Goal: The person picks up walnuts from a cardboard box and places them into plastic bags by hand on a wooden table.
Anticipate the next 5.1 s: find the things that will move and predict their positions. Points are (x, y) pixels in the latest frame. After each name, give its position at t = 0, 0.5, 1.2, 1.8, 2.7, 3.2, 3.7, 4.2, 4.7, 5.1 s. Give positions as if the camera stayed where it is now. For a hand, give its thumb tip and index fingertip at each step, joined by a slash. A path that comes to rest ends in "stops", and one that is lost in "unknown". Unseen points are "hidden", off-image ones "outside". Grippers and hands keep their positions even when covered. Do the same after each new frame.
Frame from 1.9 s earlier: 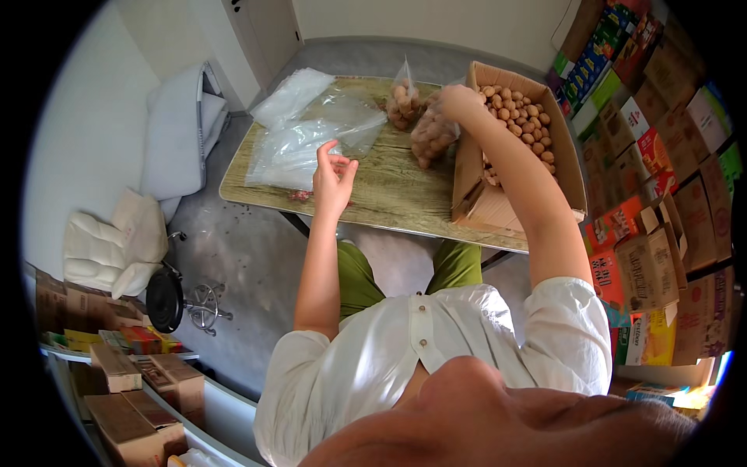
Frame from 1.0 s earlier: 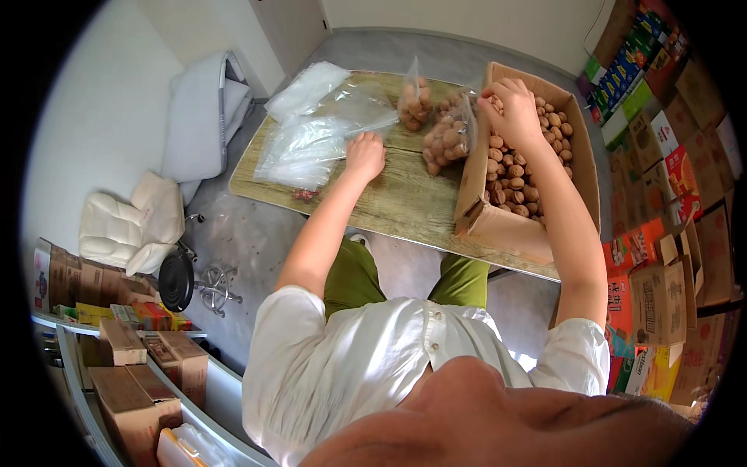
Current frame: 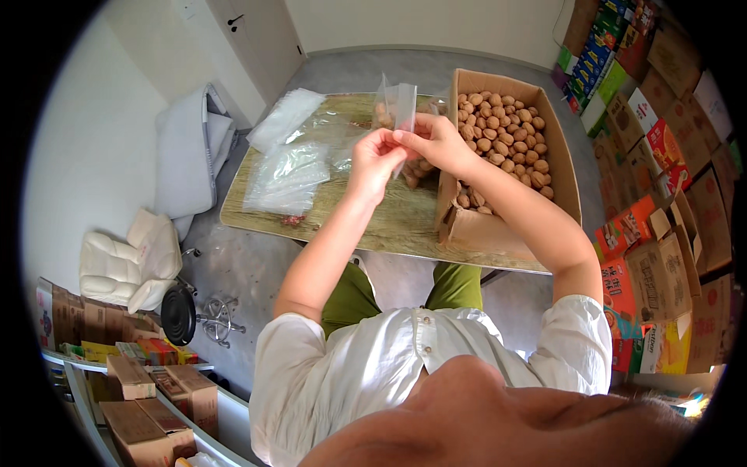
clear plastic zip bag: (403, 117) (402, 145) (405, 156) (376, 164) (412, 159) (407, 148) (420, 152) stops
left hand: (408, 143)/(404, 143) (406, 141)/(400, 147) (382, 144)/(378, 153) (349, 149)/(346, 157) (422, 193)/(413, 172) (418, 187)/(413, 174) (421, 186)/(422, 178) stops
right hand: (398, 134)/(399, 137) (410, 134)/(410, 141) (421, 136)/(427, 137) (413, 169)/(399, 164) (424, 154)/(411, 136) (429, 152)/(419, 139) (463, 109)/(465, 100) (500, 174)/(486, 167) (497, 179)/(479, 168) (499, 181)/(491, 172)

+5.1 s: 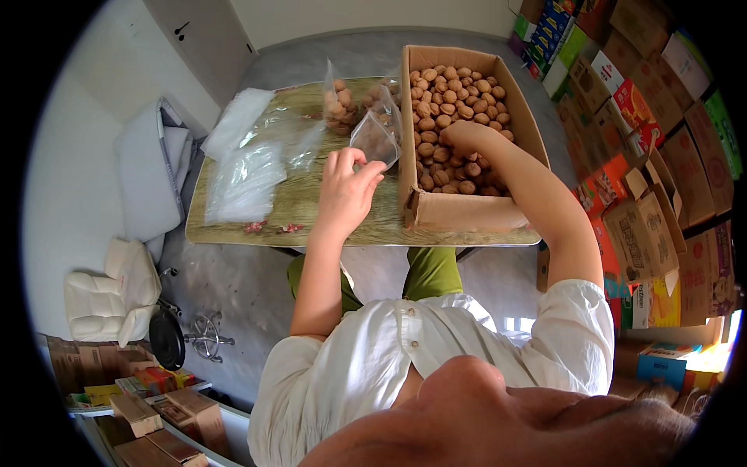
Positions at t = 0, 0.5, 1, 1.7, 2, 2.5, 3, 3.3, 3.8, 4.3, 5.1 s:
right hand: (463, 155)/(453, 147) (371, 128)/(371, 122) (452, 143)/(443, 131) (453, 173)/(426, 164) (434, 107)/(427, 92) (388, 143)/(385, 139) (478, 175)/(451, 148) (475, 179)/(454, 161) (421, 112)/(418, 98) (385, 143)/(371, 140) (476, 177)/(468, 168)

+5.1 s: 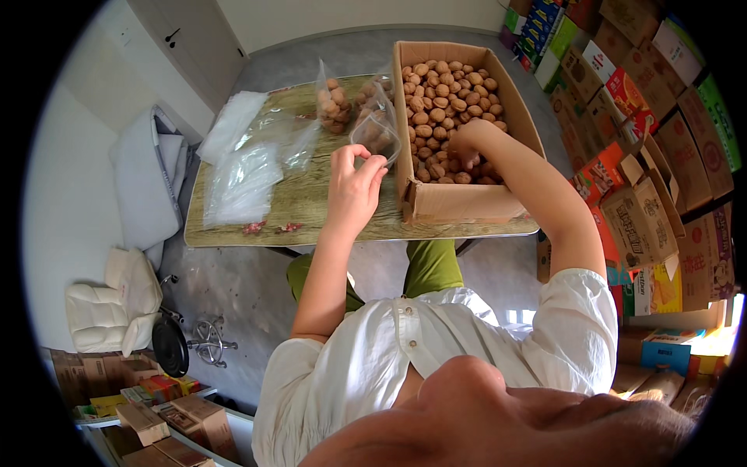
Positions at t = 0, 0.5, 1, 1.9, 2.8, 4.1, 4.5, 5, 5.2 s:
right hand: (471, 169)/(463, 161) (410, 106)/(416, 95) (367, 148)/(364, 138) (454, 136)/(441, 115) (410, 90)/(402, 84) (453, 152)/(437, 141) (445, 131)/(445, 122) (371, 142)/(366, 126) (401, 115)/(400, 106)

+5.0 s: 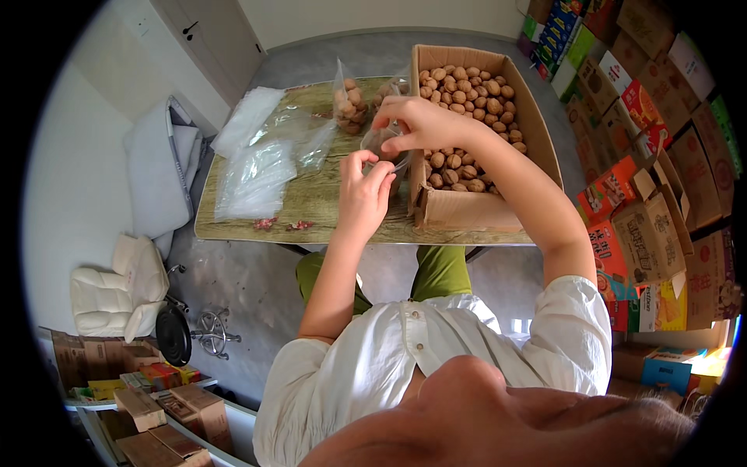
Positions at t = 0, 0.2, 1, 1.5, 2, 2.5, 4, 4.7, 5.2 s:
clear plastic zip bag: (386, 154) (387, 152) (371, 168) (388, 154) (385, 154) (388, 155) hidden (387, 161) (386, 164)
left hand: (392, 176)/(392, 168) (390, 177)/(390, 170) (365, 169)/(364, 163) (392, 177)/(391, 169) stops
right hand: (386, 145)/(383, 128) (418, 119)/(416, 110) (489, 166)/(484, 155) (395, 149)/(384, 128) (422, 106)/(423, 100) (453, 167)/(426, 164) (475, 167)/(466, 153) (492, 170)/(462, 160) (415, 114)/(407, 95)

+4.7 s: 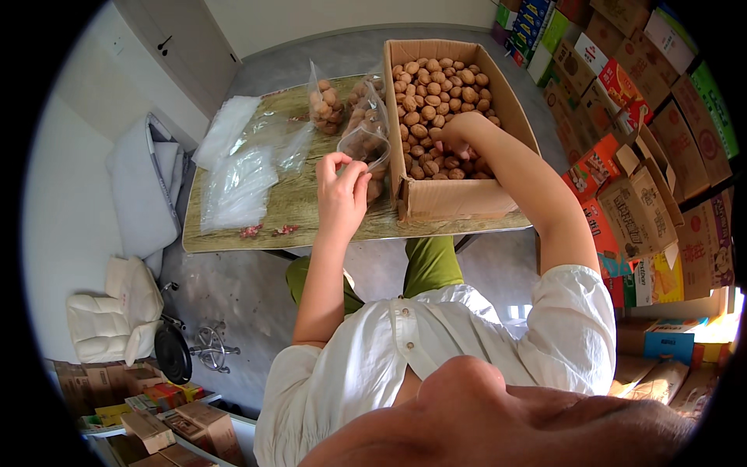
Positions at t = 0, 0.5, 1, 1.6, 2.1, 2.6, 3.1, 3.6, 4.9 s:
right hand: (473, 159)/(443, 151) (390, 109)/(381, 90) (371, 136)/(365, 127) (445, 180)/(423, 171) (447, 175)/(427, 173) (391, 122)/(372, 111) (392, 117)/(387, 106) (433, 170)/(414, 159) (436, 133)/(418, 118)

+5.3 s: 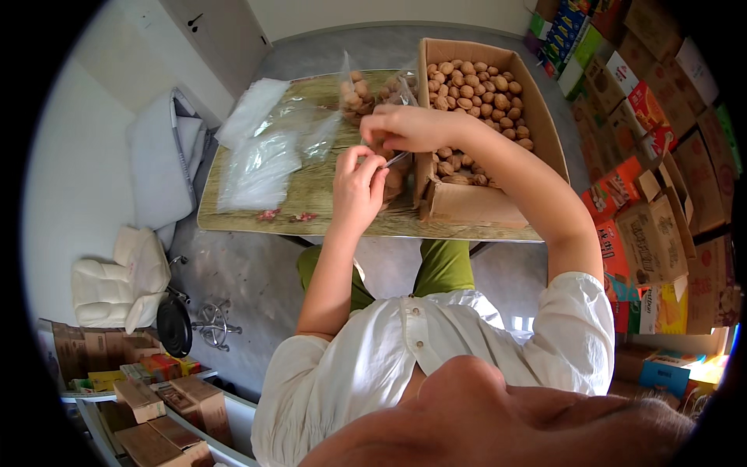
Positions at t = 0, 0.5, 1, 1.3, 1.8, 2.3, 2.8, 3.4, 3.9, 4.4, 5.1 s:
clear plastic zip bag: (391, 168) (392, 158) (394, 159) (394, 159) (391, 167) (348, 171) (344, 193) (343, 187) (346, 189) (343, 194) (347, 196)
left hand: (385, 170)/(382, 164) (385, 172)/(384, 167) (387, 171)/(386, 166) (382, 169)/(381, 163) (378, 169)/(379, 165) (311, 158)/(311, 156) (290, 165)/(301, 147) (311, 167)/(327, 168) (339, 182)/(334, 170) (317, 175)/(328, 173) (315, 176)/(335, 180)
right hand: (384, 148)/(374, 140) (496, 162)/(482, 154) (496, 189)/(485, 178) (500, 182)/(484, 177) (380, 135)/(369, 125) (353, 177)/(363, 134) (359, 163)/(356, 165) (365, 145)/(356, 162) (343, 199)/(352, 169) (346, 187)/(349, 159) (351, 183)/(351, 177)

